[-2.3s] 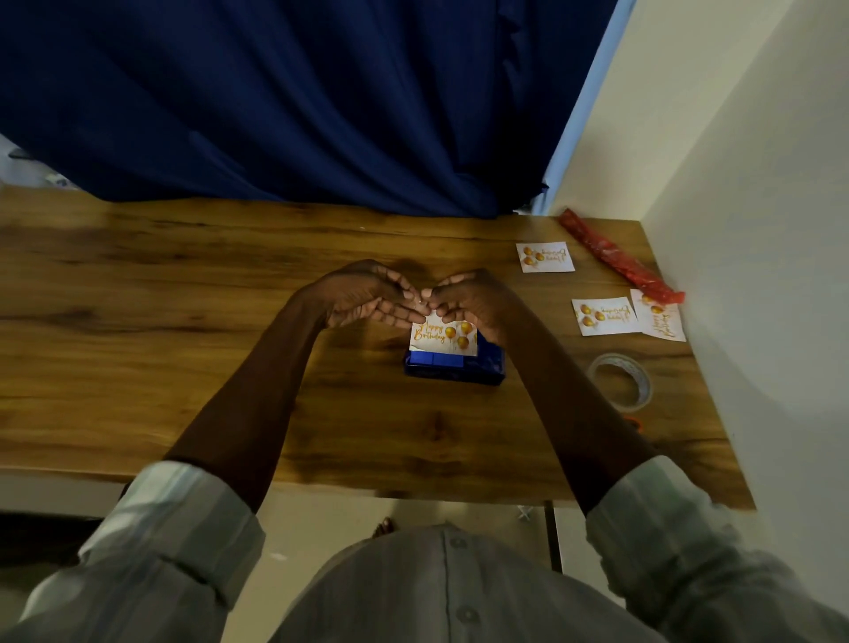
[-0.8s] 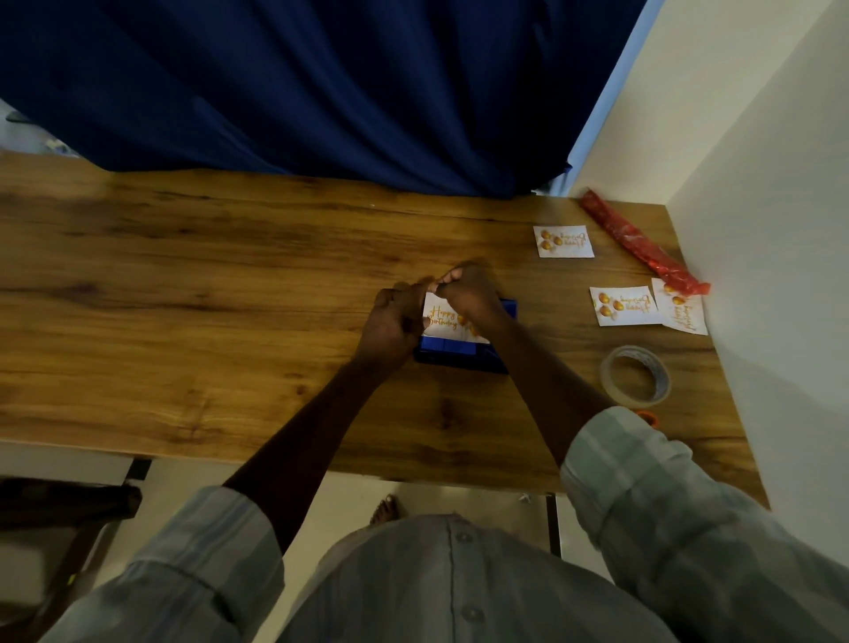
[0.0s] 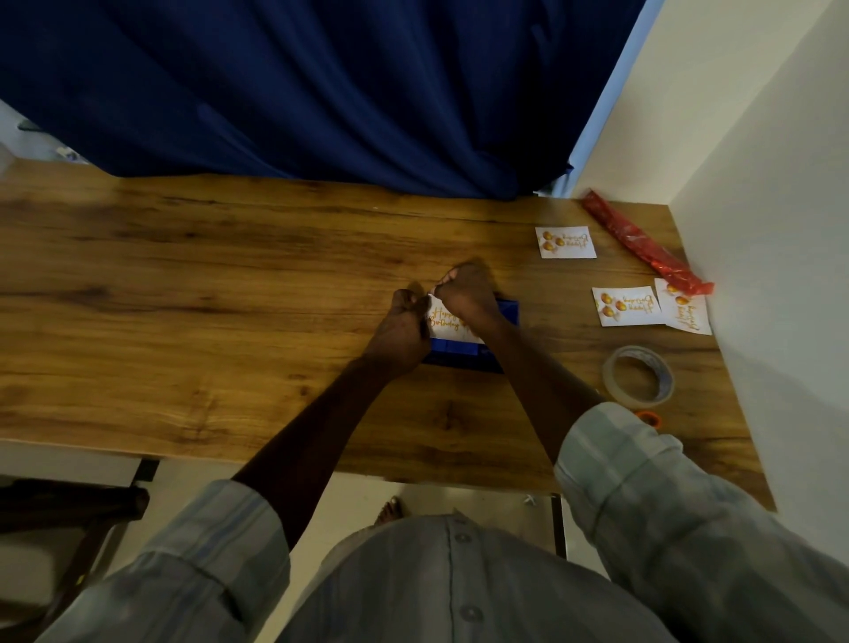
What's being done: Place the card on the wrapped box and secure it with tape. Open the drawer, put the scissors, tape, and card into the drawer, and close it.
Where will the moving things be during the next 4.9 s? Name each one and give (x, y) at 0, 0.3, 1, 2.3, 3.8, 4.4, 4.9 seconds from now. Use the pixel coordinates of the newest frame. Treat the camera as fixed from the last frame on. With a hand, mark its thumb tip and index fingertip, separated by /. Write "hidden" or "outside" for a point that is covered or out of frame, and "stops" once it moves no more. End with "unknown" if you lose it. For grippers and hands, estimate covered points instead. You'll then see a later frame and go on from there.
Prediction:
wooden drawer: hidden hidden hidden hidden (522, 486) (503, 481) (470, 520)
left hand: (421, 331)/(428, 292) (424, 324)/(431, 295) (425, 323)/(429, 298) (424, 321)/(429, 310) (485, 419)/(467, 407) (486, 422)/(466, 400) (484, 437)/(466, 415)
right hand: (439, 291)/(440, 295) (438, 290)/(440, 300) (445, 290)/(454, 278) (451, 297)/(453, 291) (560, 522)/(543, 527) (613, 502)/(577, 487) (658, 609)/(650, 607)

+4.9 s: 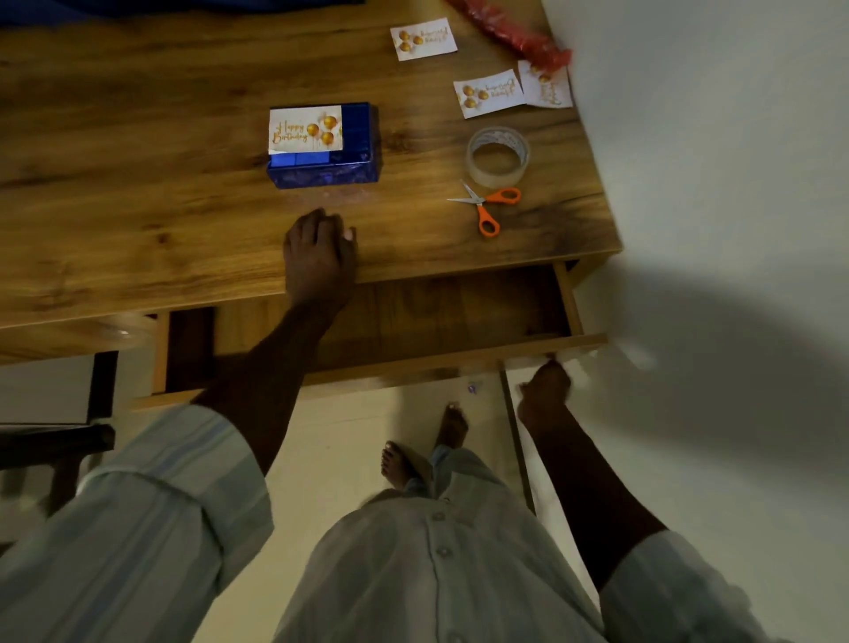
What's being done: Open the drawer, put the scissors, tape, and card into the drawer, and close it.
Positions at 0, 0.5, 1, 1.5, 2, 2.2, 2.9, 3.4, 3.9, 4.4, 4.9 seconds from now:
wooden drawer: (371, 334) (374, 353) (375, 366) stops
orange-handled scissors: (487, 207) (487, 207) (487, 207) (486, 211) (466, 357) (468, 380) (481, 355) stops
clear tape roll: (497, 156) (497, 156) (497, 156) (497, 156) (497, 156) (497, 156) (457, 187) (424, 361) (423, 341) stops
white birthday card: (423, 40) (423, 40) (423, 40) (423, 40) (423, 40) (423, 40) (423, 40) (423, 40) (423, 40) (423, 40) (412, 79)
white birthday card: (488, 94) (488, 94) (488, 94) (488, 94) (488, 94) (488, 94) (488, 94) (488, 94) (496, 92) (415, 46) (434, 59)
white birthday card: (547, 86) (547, 86) (547, 86) (547, 86) (547, 86) (547, 86) (547, 86) (547, 86) (543, 84) (516, 120) (543, 147)
left hand: (346, 237)/(332, 226) (379, 323)/(340, 271) (373, 290)/(353, 254) (383, 258)/(363, 230) (379, 261)/(360, 235) (381, 260)/(362, 235) (365, 249)/(357, 223) (387, 233)/(388, 227) (494, 92)/(479, 50) (423, 39)/(413, 35) (433, 80)/(416, 49)
right hand: (537, 362)/(536, 366) (483, 354)/(529, 299) (480, 296)/(512, 262) (480, 223)/(508, 199) (466, 370)/(468, 339) (469, 372)/(479, 345) (466, 245)/(469, 231) (442, 367)/(431, 335) (541, 125)/(553, 102) (499, 131)/(512, 135) (535, 149)/(577, 132)

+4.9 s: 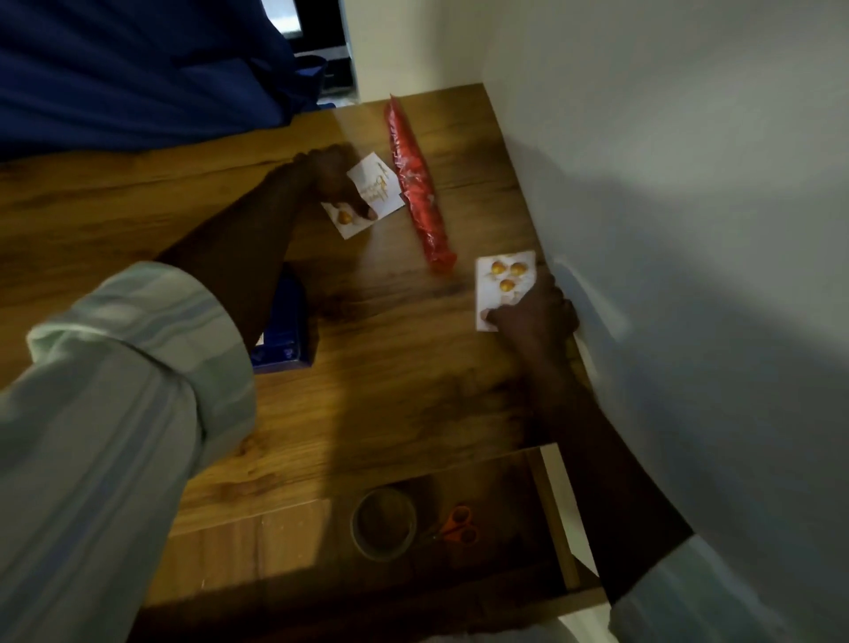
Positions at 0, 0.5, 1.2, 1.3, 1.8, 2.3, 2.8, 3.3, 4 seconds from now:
wooden drawer: (352, 563) (352, 563) (352, 563) (352, 563) (352, 563) (352, 563) (352, 563) (352, 563) (312, 577)
white birthday card: (350, 215) (386, 315) hidden hidden hidden hidden hidden hidden hidden
white birthday card: (375, 184) (379, 284) hidden hidden hidden hidden hidden hidden hidden
white birthday card: (505, 286) (492, 331) (390, 495) (359, 525) (330, 564) stops
red wrapping paper roll: (419, 187) (419, 187) (419, 187) (419, 187) (419, 187) (406, 195) (413, 295) (469, 569) (464, 521)
left hand: (373, 223)/(353, 179) (376, 295)/(368, 285) (300, 450)/(320, 475) (308, 458)/(321, 480) (355, 437)/(357, 435) (374, 384)/(367, 367) (366, 389)/(362, 376) (320, 458)/(331, 448) (323, 549)/(310, 501)
right hand: (494, 302)/(541, 277) (497, 345)/(513, 329) (393, 510)/(383, 469) (358, 536)/(340, 499) (415, 405)/(419, 386) (408, 250)/(454, 207) (448, 353)/(463, 332) (505, 597)/(498, 555) (459, 545)/(494, 504)

